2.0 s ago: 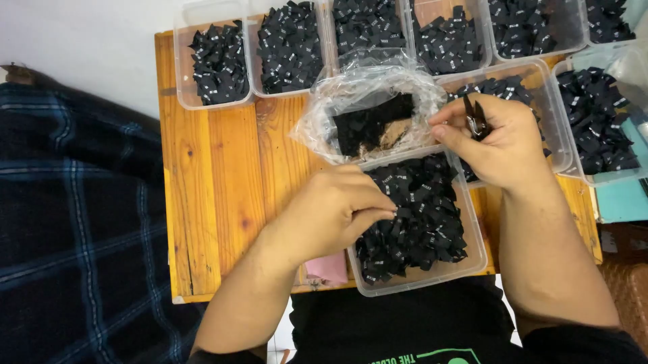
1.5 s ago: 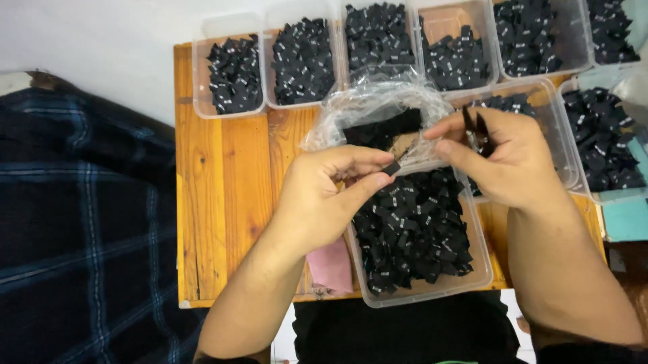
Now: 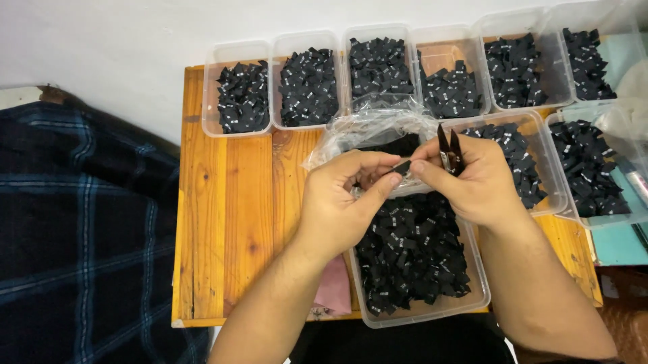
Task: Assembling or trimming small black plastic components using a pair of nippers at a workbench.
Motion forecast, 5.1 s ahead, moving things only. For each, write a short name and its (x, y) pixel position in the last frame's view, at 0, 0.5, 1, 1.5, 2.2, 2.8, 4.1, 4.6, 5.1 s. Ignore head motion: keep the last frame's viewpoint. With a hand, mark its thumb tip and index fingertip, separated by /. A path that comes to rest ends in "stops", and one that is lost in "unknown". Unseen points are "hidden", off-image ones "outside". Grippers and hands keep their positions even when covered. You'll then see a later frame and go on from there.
black thread nippers: (451, 155) (516, 105) (480, 122) (461, 144) (458, 151) (440, 169) (432, 157) (416, 182) (416, 183)
small black size label: hidden hidden hidden hidden hidden (396, 177) (392, 164) (385, 171) (387, 174)
left hand: (399, 176)/(397, 158) (390, 195)/(398, 193) (382, 214)/(396, 214) (388, 233)/(381, 227) (386, 231)/(384, 225) (393, 186)/(392, 180) (388, 172)/(387, 165) (380, 173)/(380, 171) (384, 177)/(385, 176)
right hand: (413, 164)/(413, 156) (491, 99)/(492, 100) (453, 120)/(455, 97) (431, 142)/(425, 123) (427, 155)/(418, 137) (409, 180)/(406, 175) (407, 162)/(402, 157) (405, 192)/(391, 171) (401, 198)/(389, 177)

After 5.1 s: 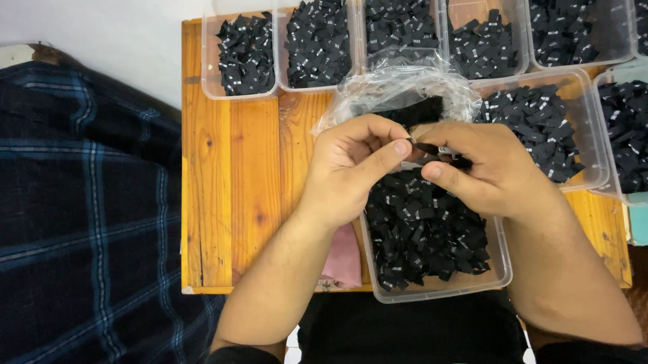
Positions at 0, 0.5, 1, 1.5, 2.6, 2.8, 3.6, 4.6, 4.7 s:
black thread nippers: (441, 153) (440, 153) (440, 154) (441, 153) (448, 149) (447, 147) (442, 149) (433, 139) (433, 138)
left hand: (406, 144)/(407, 144) (409, 147)/(411, 148) (412, 148)/(412, 152) (410, 147)/(409, 150) (407, 143)/(406, 144) (406, 143)/(408, 139) (412, 150)/(413, 149) (402, 135)/(401, 139) (400, 133)/(401, 138)
right hand: (424, 169)/(410, 145) (422, 171)/(410, 149) (423, 169)/(414, 148) (423, 167)/(412, 148) (430, 158)/(415, 140) (431, 156)/(418, 140) (424, 158)/(411, 139) (413, 142)/(412, 144) (412, 138)/(413, 146)

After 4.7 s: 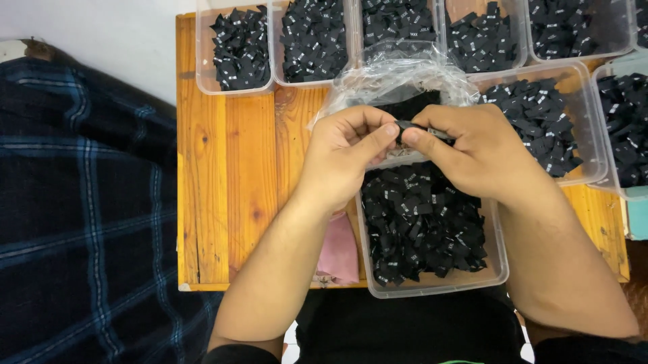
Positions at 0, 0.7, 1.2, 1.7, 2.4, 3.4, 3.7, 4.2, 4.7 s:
black thread nippers: (429, 132) (435, 124) (453, 118) (446, 133) (460, 126) (463, 122) (446, 118) (422, 131) (421, 131)
small black size label: (400, 125) (376, 104) (384, 109) (405, 120) (404, 124) (409, 126) (403, 123) stops
left hand: (395, 127)/(396, 132) (376, 115)/(375, 93) (380, 117)/(382, 94) (400, 130)/(400, 102) (400, 132)/(394, 127) (408, 138)/(406, 122) (399, 130)/(400, 122) stops
right hand: (409, 132)/(409, 141) (416, 135)/(431, 112) (418, 132)/(424, 92) (411, 138)/(414, 132) (428, 134)/(423, 125) (425, 129)/(425, 126) (443, 124)/(426, 110) (425, 143)/(418, 134) (421, 143)/(411, 135)

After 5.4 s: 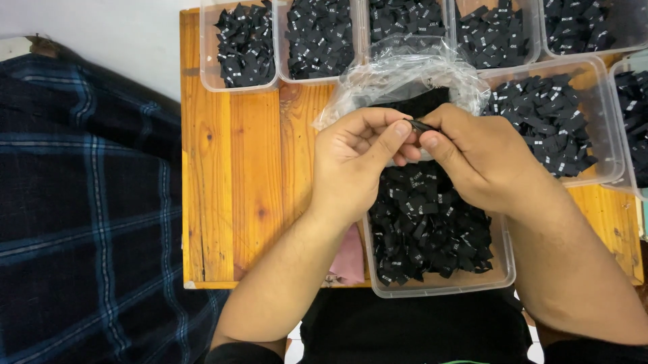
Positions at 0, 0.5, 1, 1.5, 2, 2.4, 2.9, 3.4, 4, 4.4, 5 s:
black thread nippers: (427, 128) (428, 124) (426, 126) (429, 122) (427, 126) (428, 130) (424, 130) (433, 120) (489, 120) outside outside
small black size label: (408, 121) (405, 119) (406, 120) (408, 120) (408, 122) (409, 125) (410, 126) (407, 117) (431, 124) hidden hidden
left hand: (404, 127)/(409, 122) (403, 125)/(406, 118) (404, 126)/(409, 119) (404, 126)/(408, 119) (406, 128)/(409, 121) (405, 131)/(410, 126) (407, 133)/(406, 127) (402, 129)/(407, 113) (428, 137)/(426, 110) (441, 147)/(440, 154) (476, 155)/(472, 150)
right hand: (429, 138)/(422, 140) (433, 135)/(427, 138) (428, 136)/(419, 137) (436, 131)/(427, 138) (430, 137)/(421, 137) (429, 140)/(418, 139) (428, 139)/(422, 143) (432, 134)/(426, 122) (446, 127)/(451, 125) (642, 114)/(629, 133) outside

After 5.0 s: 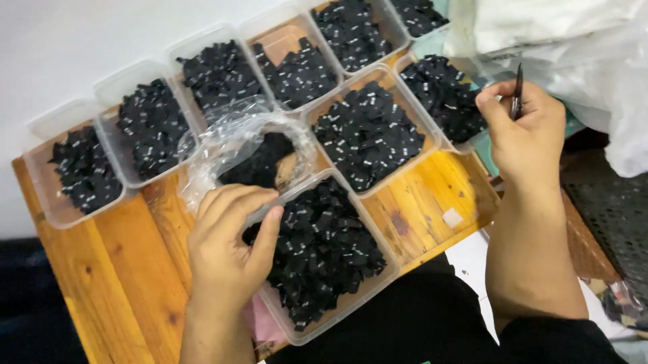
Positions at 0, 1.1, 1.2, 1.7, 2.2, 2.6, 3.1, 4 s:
black thread nippers: (516, 98) (427, 142) (379, 159) (320, 162) (292, 171) (280, 172) (282, 167) (286, 168)
small black size label: hidden hidden hidden hidden (236, 210) (235, 203) (221, 212) (243, 201)
left hand: (277, 204)/(276, 199) (263, 207)/(280, 196) (271, 209)/(285, 197) (267, 216)/(272, 214) (242, 218)/(217, 183) (234, 215)/(179, 181) (225, 215)/(213, 190) (236, 217)/(220, 203)
right hand: (485, 95)/(487, 100) (389, 140)/(373, 119) (356, 173)/(340, 155) (299, 176)/(287, 162) (267, 192)/(261, 190) (255, 192)/(256, 190) (263, 174)/(255, 179) (262, 192)/(264, 191)

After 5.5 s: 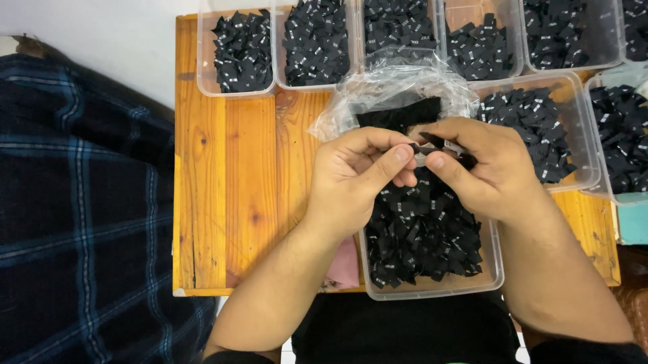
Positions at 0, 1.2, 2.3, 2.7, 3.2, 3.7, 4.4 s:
black thread nippers: (450, 150) (444, 155) (445, 150) (444, 149) (442, 149) (441, 148) (439, 142)
small black size label: (414, 149) (415, 151) (403, 138) (403, 138) (404, 139) (403, 138) (401, 133)
left hand: (408, 152)/(411, 147) (413, 156)/(415, 152) (401, 145)/(403, 136) (401, 146)/(405, 137) (404, 146)/(405, 137) (402, 146)/(403, 137) (398, 143)/(400, 132)
right hand: (430, 157)/(419, 132) (427, 162)/(420, 147) (426, 157)/(431, 130) (426, 157)/(430, 132) (426, 155)/(428, 134) (425, 152)/(428, 134) (432, 144)/(434, 132)

